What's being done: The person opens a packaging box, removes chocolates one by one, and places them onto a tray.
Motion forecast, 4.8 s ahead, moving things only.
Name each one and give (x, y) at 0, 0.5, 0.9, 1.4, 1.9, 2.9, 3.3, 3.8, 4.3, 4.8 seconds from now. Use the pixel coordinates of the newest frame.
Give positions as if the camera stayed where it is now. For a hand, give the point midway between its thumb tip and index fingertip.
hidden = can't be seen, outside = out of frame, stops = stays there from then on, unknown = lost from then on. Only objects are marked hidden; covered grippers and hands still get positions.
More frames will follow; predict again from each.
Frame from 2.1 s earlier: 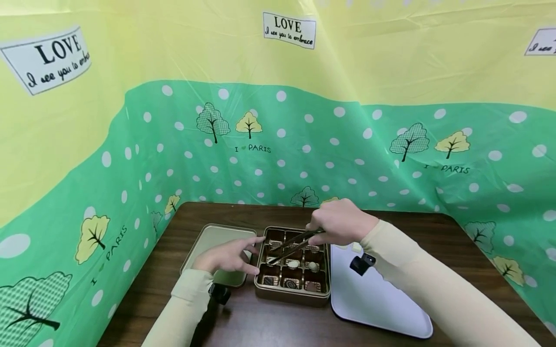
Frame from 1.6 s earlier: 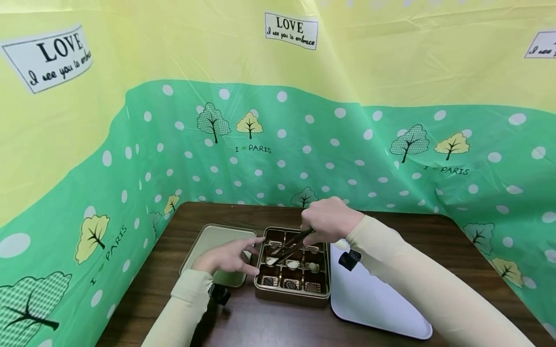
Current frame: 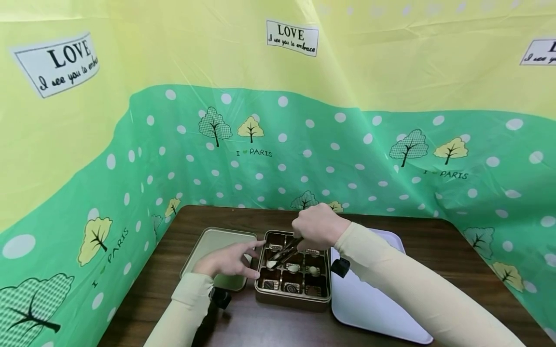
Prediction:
metal tongs: (288, 249) (291, 246) (298, 239) (326, 229) (358, 231) (369, 250) (368, 250) (366, 238) (364, 232) (335, 235)
oval white chocolate: (271, 264) (270, 260) (273, 254) (296, 242) (325, 240) (342, 261) stops
right hand: (308, 249) (310, 244) (318, 237) (349, 229) (382, 232) (389, 251) (389, 251) (386, 241) (383, 235) (357, 234)

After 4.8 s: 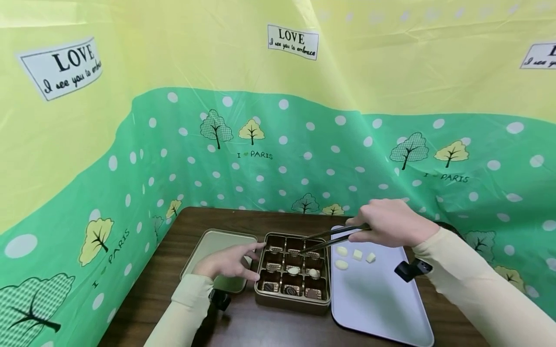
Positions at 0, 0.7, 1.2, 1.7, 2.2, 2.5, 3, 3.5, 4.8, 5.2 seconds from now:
metal tongs: (335, 237) (321, 251) (316, 252) (313, 252) (311, 252) (311, 253) (311, 254) (313, 251) (353, 241) (374, 247)
oval white chocolate: (294, 270) (294, 270) (294, 270) (293, 268) (292, 268) (292, 267) (292, 268) (291, 265) (321, 251) (342, 255)
right hand: (357, 236) (340, 248) (334, 250) (332, 252) (334, 255) (334, 255) (335, 255) (332, 251) (374, 242) (398, 250)

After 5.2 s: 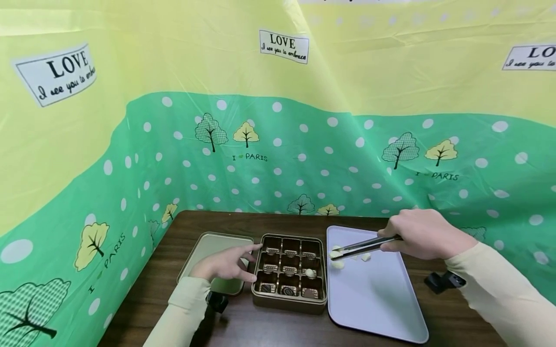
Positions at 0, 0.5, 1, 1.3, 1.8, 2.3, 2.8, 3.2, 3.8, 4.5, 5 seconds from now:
metal tongs: (367, 245) (380, 254) (380, 256) (379, 255) (382, 253) (372, 244) (349, 242) (338, 251) (329, 256) stops
oval white chocolate: (336, 254) (351, 263) stops
right hand: (390, 247) (404, 256) (404, 258) (403, 259) (404, 255) (395, 244) (369, 243) (362, 252) (351, 258) (348, 259) (346, 260)

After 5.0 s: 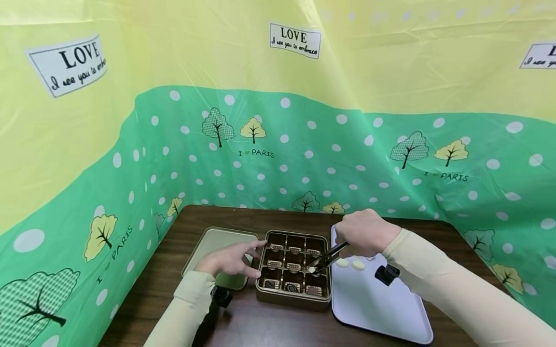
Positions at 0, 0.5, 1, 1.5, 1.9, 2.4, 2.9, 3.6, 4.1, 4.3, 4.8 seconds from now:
metal tongs: (332, 254) (333, 253) (338, 246) (348, 236) (367, 235) (390, 241) (403, 256) (403, 257) (403, 258) (404, 256) (390, 243)
oval white chocolate: (312, 269) (312, 268) (313, 260) (319, 248) (336, 246) (358, 250) (374, 265) stops
right hand: (352, 259) (355, 257) (359, 250) (369, 239) (389, 237) (413, 243) (429, 257) (428, 259) (429, 260) (430, 258) (414, 247)

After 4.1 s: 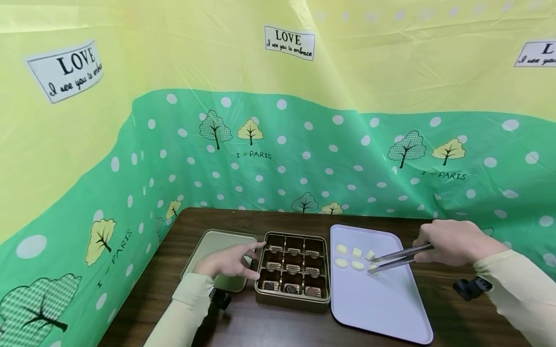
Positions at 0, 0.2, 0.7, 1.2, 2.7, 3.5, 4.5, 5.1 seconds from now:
metal tongs: (401, 257) (402, 255) (388, 242) (364, 243) (289, 266) (288, 268) (297, 256) (317, 246)
square dark chocolate: (269, 285) (269, 285) (269, 285) (269, 285) (269, 285) (269, 284) (273, 274) (285, 260)
right hand: (427, 259) (428, 257) (412, 246) (384, 245) (311, 267) (312, 268) (321, 253) (341, 244)

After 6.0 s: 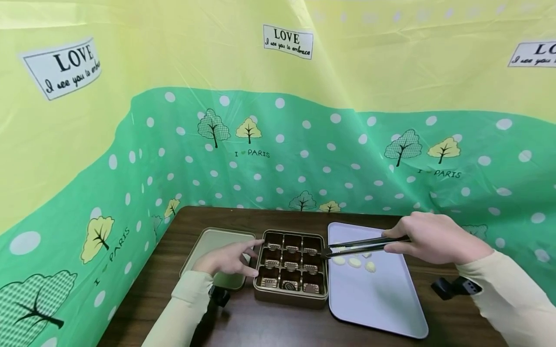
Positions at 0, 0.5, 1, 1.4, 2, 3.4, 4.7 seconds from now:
metal tongs: (365, 245) (374, 249) (376, 257) (375, 263) (376, 268) (333, 258) (308, 271)
square dark chocolate: (326, 253) (332, 256) (337, 263) (338, 271) stops
right hand: (391, 247) (400, 253) (404, 261) (405, 266) (407, 268) (355, 256) (330, 271)

